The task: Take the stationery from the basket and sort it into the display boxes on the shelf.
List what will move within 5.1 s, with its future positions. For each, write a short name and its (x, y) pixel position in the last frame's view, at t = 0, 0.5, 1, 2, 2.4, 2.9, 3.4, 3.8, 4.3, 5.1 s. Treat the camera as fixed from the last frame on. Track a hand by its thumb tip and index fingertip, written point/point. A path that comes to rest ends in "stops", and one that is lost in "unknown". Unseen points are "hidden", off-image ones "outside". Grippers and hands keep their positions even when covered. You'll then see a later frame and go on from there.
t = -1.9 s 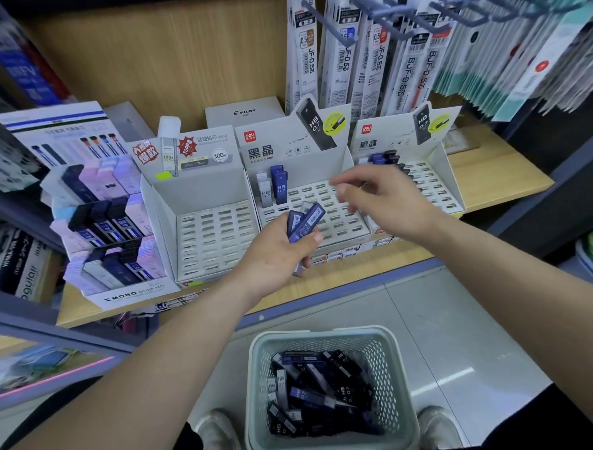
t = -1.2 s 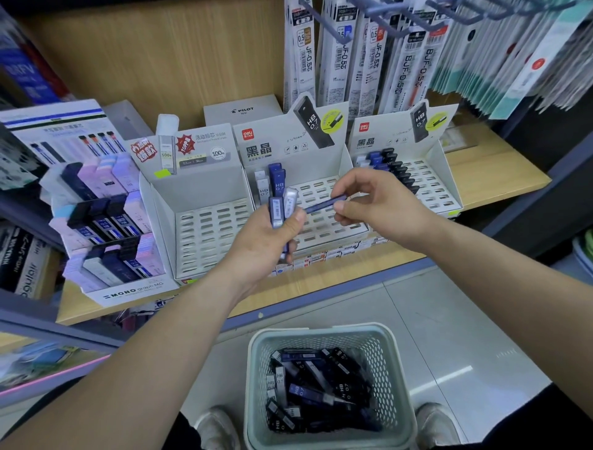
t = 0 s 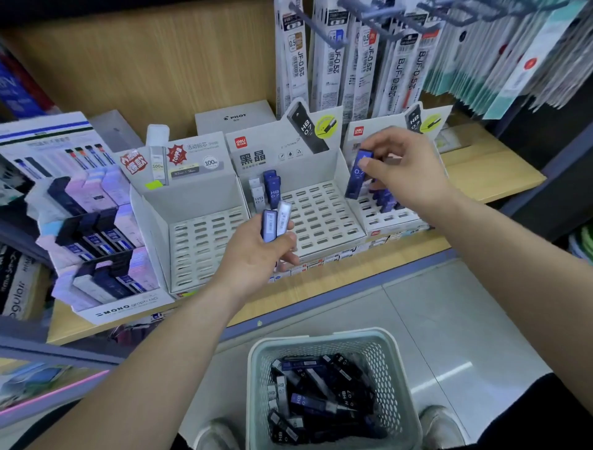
blue pencil lead case: (358, 174) (401, 207) (395, 211) stops
light grey pencil lead case: (283, 221) (331, 211) (339, 212) (326, 213) (322, 228) (273, 193) (264, 197) stops
blue pencil lead case: (269, 228) (319, 217) (325, 219) (289, 208) (284, 218) (229, 239) (212, 245) (217, 246) (219, 243) (279, 227)
black pencil lead case: hidden hidden hidden hidden hidden hidden (203, 250) (206, 251) (207, 250) (247, 232)
left hand: (292, 233)/(291, 226) (342, 220)/(341, 216) (349, 222)/(351, 218) (324, 217)/(312, 203) (313, 226)/(306, 208) (239, 241)/(247, 231) (220, 248)/(227, 237) (226, 250)/(230, 238) (229, 249)/(229, 237) (278, 227)/(274, 219)
right hand: (363, 160)/(362, 152) (413, 204)/(410, 198) (400, 202)/(390, 199) (355, 222)/(356, 211) (329, 233)/(323, 217) (280, 208)/(268, 170) (270, 186)/(270, 174) (269, 189)/(268, 181) (270, 196)/(258, 189) (301, 225)/(301, 218)

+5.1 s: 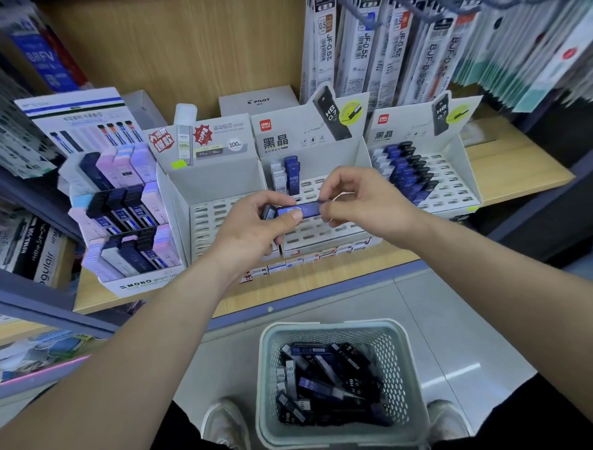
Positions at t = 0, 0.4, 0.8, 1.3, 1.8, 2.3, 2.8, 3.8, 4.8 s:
blue pencil lead case: (300, 211) (342, 220) (430, 172) (436, 147) (421, 149) stops
black pencil lead case: (269, 214) (300, 209) (336, 204) (356, 197) (354, 199) (356, 192) (381, 198) (427, 197) (423, 197)
left hand: (299, 211)/(295, 203) (337, 210)/(329, 196) (352, 202)/(360, 190) (367, 196)/(384, 183) (369, 195)/(374, 185) (362, 200)/(374, 190) (393, 206)/(395, 187) (386, 232)/(382, 209) (373, 247)/(372, 221)
right hand: (322, 210)/(323, 203) (346, 233)/(334, 190) (437, 162)/(438, 154) (450, 141)/(447, 134) (433, 142)/(421, 139) (439, 136)/(427, 130) (409, 175)/(407, 168) (450, 191)/(444, 186) (444, 195)/(439, 183)

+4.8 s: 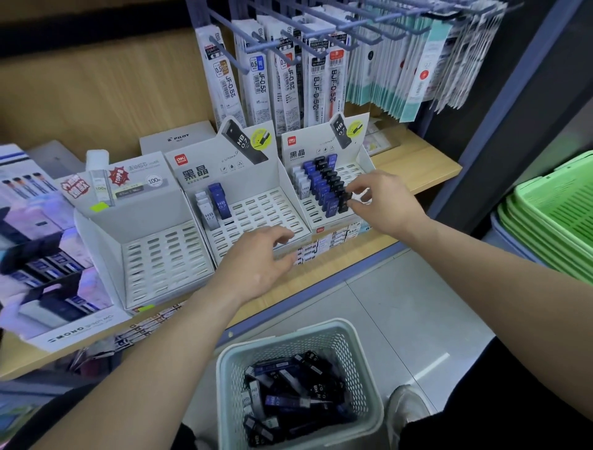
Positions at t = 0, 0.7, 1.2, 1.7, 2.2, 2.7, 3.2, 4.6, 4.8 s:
black pencil lead case: hidden hidden hidden hidden hidden hidden (293, 353) (305, 301) (303, 294)
black pencil lead case: hidden hidden hidden hidden hidden hidden (310, 314) (269, 256) (270, 245)
black pencil lead case: hidden hidden hidden hidden hidden hidden (279, 324) (240, 272) (239, 262)
left hand: (295, 254)/(293, 231) (285, 394)/(283, 369) (333, 402)/(325, 354) (335, 398)/(324, 362) (337, 400)/(329, 374) (333, 376)/(323, 360) (316, 338)/(317, 329) (276, 273)/(274, 284) (277, 262)/(277, 268)
right hand: (351, 199)/(346, 189) (351, 359)/(359, 328) (352, 366)/(357, 347) (351, 367)/(358, 352) (353, 368)/(360, 355) (353, 357)/(363, 336) (312, 323)/(313, 318) (303, 289)/(291, 285) (304, 282)/(299, 261)

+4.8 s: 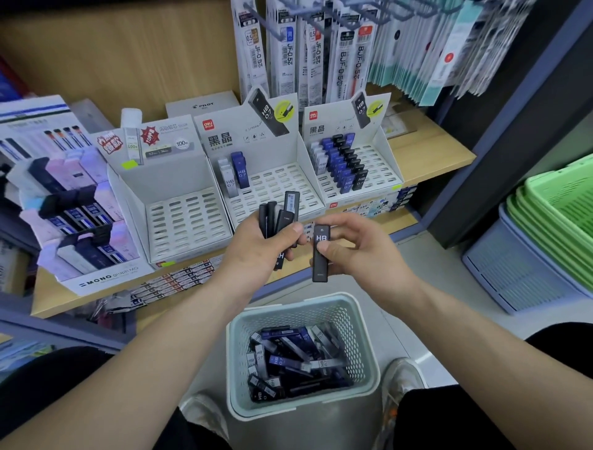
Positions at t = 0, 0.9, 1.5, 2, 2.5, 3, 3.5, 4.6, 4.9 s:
black pencil lead case: (321, 252) (365, 134) (366, 137) (359, 139) (358, 136) (358, 132) stops
black pencil lead case: (291, 208) (278, 172) (309, 163) (307, 163) (308, 163) (313, 156) (314, 181) (363, 142) (362, 144)
black pencil lead case: (282, 232) (271, 184) hidden hidden hidden (283, 164) (291, 168) (295, 179) (296, 180)
light grey pencil lead case: (277, 217) hidden hidden hidden hidden hidden (285, 164) (290, 174) (291, 175)
black pencil lead case: (271, 219) (263, 180) (295, 171) (292, 171) (293, 170) (272, 162) (280, 164) (285, 173) (285, 174)
black pencil lead case: (262, 221) (255, 180) (289, 171) (286, 171) (287, 171) (265, 163) (273, 164) (280, 174) (280, 175)
left hand: (297, 223)/(296, 229) (283, 189)/(278, 190) (313, 178)/(309, 177) (310, 176)/(308, 177) (312, 177)/(311, 177) (294, 163)/(294, 169) (300, 169)/(296, 169) (307, 178)/(302, 181) (307, 180)/(304, 184)
right hand: (321, 244)/(318, 224) (374, 122)/(377, 117) (377, 132)/(375, 126) (372, 128)/(363, 126) (345, 134)/(338, 130) (333, 159)/(336, 148) (313, 187)/(301, 158) (373, 135)/(367, 132) (366, 142)/(360, 133)

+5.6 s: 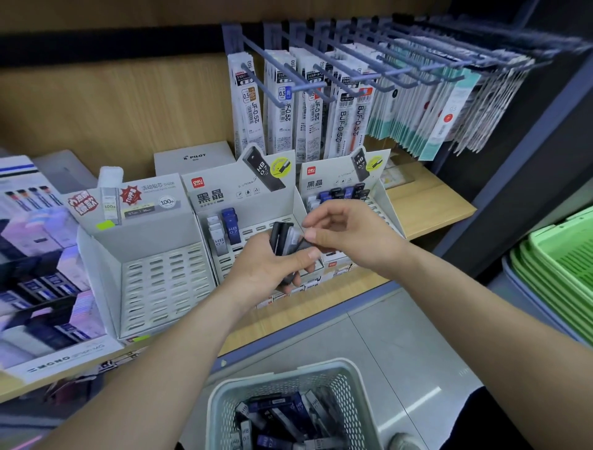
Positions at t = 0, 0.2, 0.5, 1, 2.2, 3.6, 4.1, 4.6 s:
black pencil lead case: (299, 252) (303, 231) (304, 239) (382, 202) (364, 203) hidden hidden hidden
light grey pencil lead case: (291, 241) (274, 231) (275, 228) (299, 236) (293, 245) (312, 234) (334, 211) (323, 223)
black pencil lead case: (283, 238) (266, 230) (268, 227) (294, 234) (284, 235) (287, 233) (284, 238) (282, 240)
black pencil lead case: (275, 238) (257, 230) (258, 228) (285, 235) (276, 236) (273, 232) (275, 239) (273, 239)
left hand: (316, 251)/(310, 252) (295, 241)/(291, 242) (294, 234)/(289, 238) (305, 244)/(310, 236) (294, 239)/(299, 232) (299, 246)/(296, 235) (293, 246)/(299, 244) (292, 246)/(290, 241)
right hand: (306, 234)/(305, 228) (323, 217)/(316, 220) (310, 250)/(305, 232) (386, 190)/(380, 178) (372, 204)/(363, 191) (321, 234)/(323, 217) (345, 199)/(345, 192) (332, 216)/(325, 211)

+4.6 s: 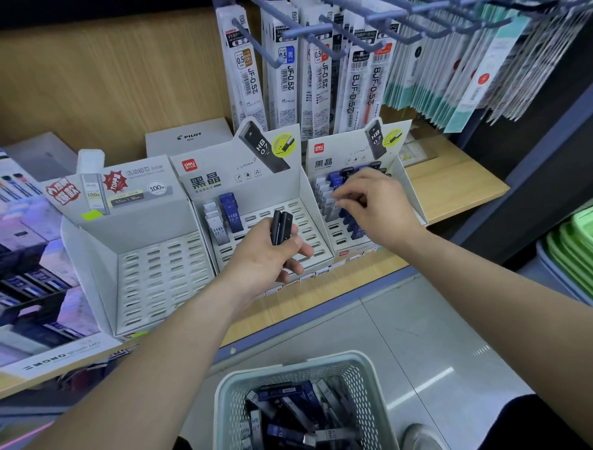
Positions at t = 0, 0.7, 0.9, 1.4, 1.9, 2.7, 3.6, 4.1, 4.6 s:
black pencil lead case: (285, 228) (297, 229) (306, 220) (316, 233) (401, 180) (387, 190) stops
black pencil lead case: (276, 227) (286, 228) (275, 223) (289, 220) (304, 228) (307, 235) (307, 226) (298, 227) (266, 219)
left hand: (298, 234)/(296, 229) (311, 242)/(313, 233) (303, 233)/(299, 224) (310, 226)/(310, 227) (310, 228)/(320, 220) (307, 244)/(321, 231) (304, 229)/(299, 216) (294, 226)/(290, 219) (263, 245)/(257, 235)
right hand: (343, 200)/(335, 194) (300, 217)/(293, 209) (319, 203)/(317, 204) (319, 237)/(311, 205) (410, 169)/(414, 162) (401, 179)/(390, 173) (336, 218)/(334, 219) (313, 233)/(300, 236) (268, 201)/(263, 194)

